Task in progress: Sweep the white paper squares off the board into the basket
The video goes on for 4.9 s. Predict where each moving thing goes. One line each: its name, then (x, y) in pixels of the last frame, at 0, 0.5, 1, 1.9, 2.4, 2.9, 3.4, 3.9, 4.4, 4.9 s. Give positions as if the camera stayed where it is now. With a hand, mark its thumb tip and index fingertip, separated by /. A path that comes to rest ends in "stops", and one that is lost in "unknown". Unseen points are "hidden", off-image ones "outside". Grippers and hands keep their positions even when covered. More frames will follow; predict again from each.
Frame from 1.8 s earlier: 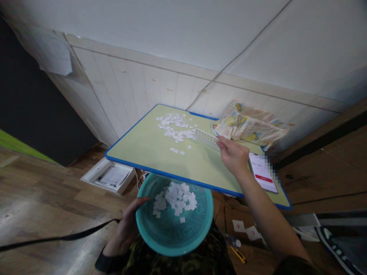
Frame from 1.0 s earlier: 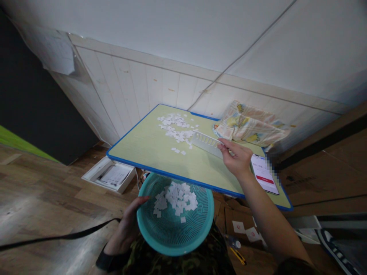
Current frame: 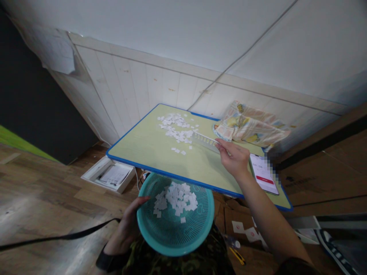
white slotted plastic scraper: (210, 144) (209, 146) (210, 144) (209, 146) (213, 143) (210, 172) (208, 171) (211, 174) (208, 173) (208, 171)
right hand: (220, 147)/(216, 142) (220, 149)/(217, 144) (220, 147)/(217, 141) (220, 149)/(217, 144) (234, 129)/(229, 137) (190, 148)/(186, 145) (189, 150)/(187, 148) (191, 151)/(190, 150) (190, 147)/(187, 148) (189, 148)/(192, 147)

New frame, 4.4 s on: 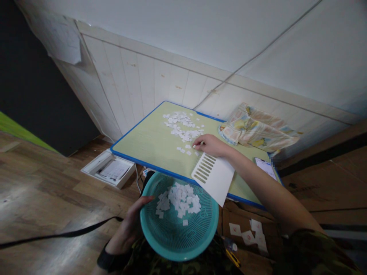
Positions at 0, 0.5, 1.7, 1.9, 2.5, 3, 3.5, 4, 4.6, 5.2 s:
white slotted plastic scraper: (214, 175) (214, 173) (211, 170) (213, 172) (203, 170) (204, 169) (206, 168) (213, 161) (212, 161) (215, 160)
right hand: (196, 148)/(193, 148) (196, 149)/(199, 147) (193, 142)/(193, 146) (193, 144)/(192, 145) (185, 145)/(184, 144) (186, 144)/(185, 144) (188, 144)/(189, 144) (195, 138)/(195, 138) (197, 138)/(195, 137) (202, 137)/(199, 136)

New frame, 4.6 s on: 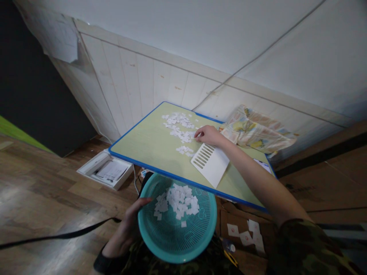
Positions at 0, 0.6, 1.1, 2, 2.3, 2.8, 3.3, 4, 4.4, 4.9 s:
white slotted plastic scraper: (211, 162) (215, 161) (212, 140) (207, 149) (200, 149) (196, 161) (201, 152) (202, 150) (205, 155) (202, 154)
left hand: (154, 200)/(157, 201) (154, 200)/(157, 201) (153, 200)/(157, 200) (153, 200)/(157, 199) (149, 199)/(154, 199) (149, 199)/(153, 199) (149, 198)/(155, 193) (148, 198)/(151, 199) stops
right hand: (197, 140)/(195, 138) (201, 138)/(199, 137) (229, 108)/(226, 116) (221, 129)/(222, 140) (213, 128)/(215, 139) (203, 140)/(209, 148) (212, 133)/(215, 144) (211, 132)/(217, 140) (211, 134)/(215, 143) (210, 134)/(214, 143)

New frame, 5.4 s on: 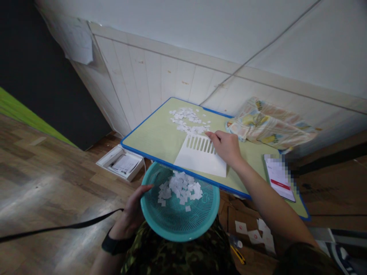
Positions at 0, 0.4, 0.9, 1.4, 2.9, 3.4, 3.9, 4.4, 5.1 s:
white slotted plastic scraper: (202, 155) (213, 146) (211, 151) (205, 156) (214, 134) (215, 138) (218, 144) stops
right hand: (208, 133)/(213, 143) (224, 125)/(227, 135) (218, 128)/(222, 139) (210, 135)/(214, 144) (223, 119)/(228, 126) (224, 121)/(228, 129) (223, 125)/(228, 133) (225, 127)/(232, 136) (227, 125)/(232, 135)

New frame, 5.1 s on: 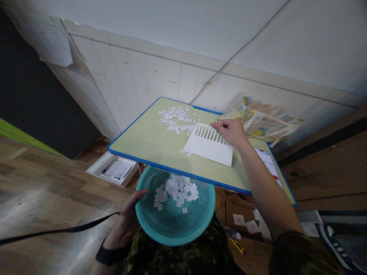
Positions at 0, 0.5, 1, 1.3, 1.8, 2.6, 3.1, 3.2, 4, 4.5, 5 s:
white slotted plastic scraper: (210, 144) (219, 141) (218, 146) (219, 142) stops
right hand: (215, 123)/(222, 131) (220, 122)/(226, 131) (219, 125)/(226, 133) (223, 121)/(228, 131) (223, 124)/(231, 132) (223, 122)/(231, 132) (225, 121)/(234, 131) (223, 121)/(231, 130) (224, 120)/(232, 130) (225, 120)/(233, 130) (222, 121)/(231, 130)

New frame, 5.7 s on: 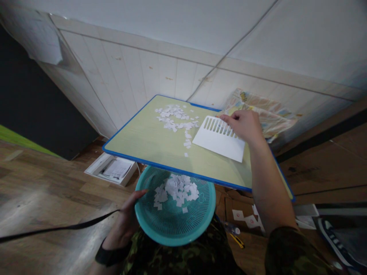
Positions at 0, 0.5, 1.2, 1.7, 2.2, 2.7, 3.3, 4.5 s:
white slotted plastic scraper: (221, 138) (225, 136) (222, 137) (219, 132) (210, 134) (205, 142) (211, 144) (212, 141)
right hand: (222, 116)/(230, 125) (227, 114)/(235, 123) (224, 115)/(231, 124) (226, 112)/(232, 122) (215, 115)/(221, 123) (208, 121)/(217, 130) (211, 123)/(219, 131) (213, 120)/(221, 129)

